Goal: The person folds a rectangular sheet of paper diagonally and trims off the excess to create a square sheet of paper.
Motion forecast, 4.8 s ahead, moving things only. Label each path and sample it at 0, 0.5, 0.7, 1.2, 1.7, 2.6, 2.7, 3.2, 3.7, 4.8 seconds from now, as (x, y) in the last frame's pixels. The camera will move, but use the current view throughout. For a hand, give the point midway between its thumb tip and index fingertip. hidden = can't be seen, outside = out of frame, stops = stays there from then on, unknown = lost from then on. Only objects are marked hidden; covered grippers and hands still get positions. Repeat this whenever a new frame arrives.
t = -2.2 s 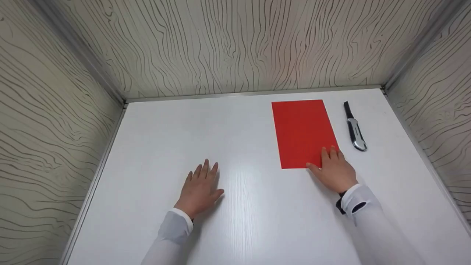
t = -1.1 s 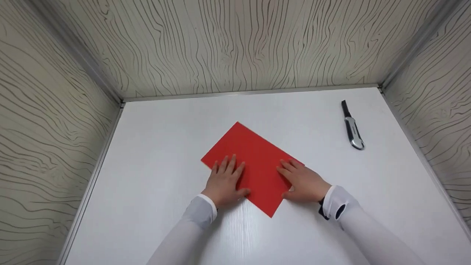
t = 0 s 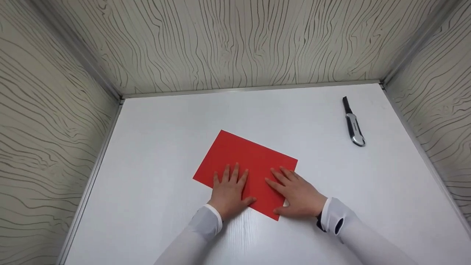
red sheet of paper: (247, 171) (247, 172) (247, 172) (247, 169) (243, 163) (239, 163) stops
right hand: (276, 201) (279, 202) (279, 202) (281, 195) (294, 181) (296, 176) stops

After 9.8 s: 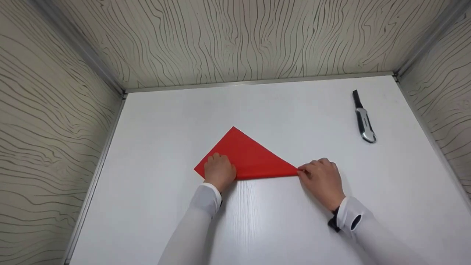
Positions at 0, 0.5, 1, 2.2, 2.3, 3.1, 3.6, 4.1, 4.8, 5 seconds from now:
left hand: (236, 176) (236, 176) (235, 176) (242, 177) (242, 177) (245, 173) stops
right hand: (304, 177) (304, 177) (304, 178) (304, 179) (304, 179) (303, 178) (304, 179) (303, 179) (276, 181) (270, 184)

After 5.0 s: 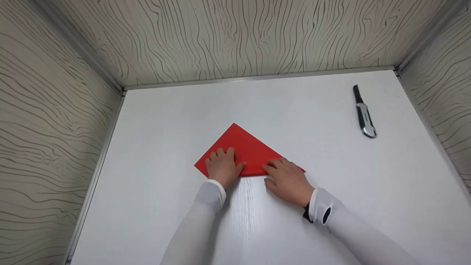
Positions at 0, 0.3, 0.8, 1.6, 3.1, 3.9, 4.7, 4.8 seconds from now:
left hand: (244, 169) (244, 169) (247, 173) (260, 194) stops
right hand: (270, 180) (269, 182) (269, 183) (270, 182) (269, 184) (258, 191) stops

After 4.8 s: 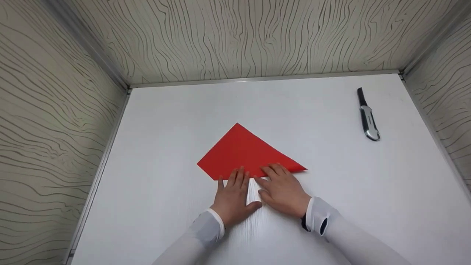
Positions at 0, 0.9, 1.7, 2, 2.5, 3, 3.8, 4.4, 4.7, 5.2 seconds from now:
right hand: (262, 190) (265, 190) (266, 189) (275, 188) (289, 188) (301, 187) (313, 187) (314, 189) (314, 189) (316, 184)

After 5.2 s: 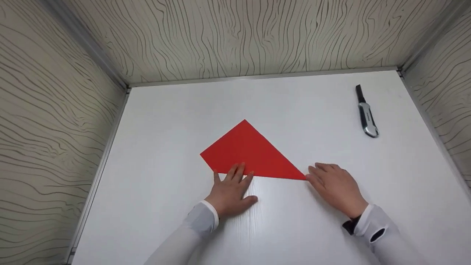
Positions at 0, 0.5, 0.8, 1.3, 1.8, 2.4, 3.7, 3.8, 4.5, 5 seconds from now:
red sheet of paper: (247, 153) (262, 156) (266, 158) (268, 158) (268, 158) (264, 155) (272, 141) stops
left hand: (260, 192) (263, 190) (266, 189) (269, 187) (270, 185) (269, 185) (246, 149) stops
right hand: (315, 181) (309, 175) (305, 171) (299, 163) (292, 160) (282, 158) (305, 143) (306, 143) (307, 144) (306, 149)

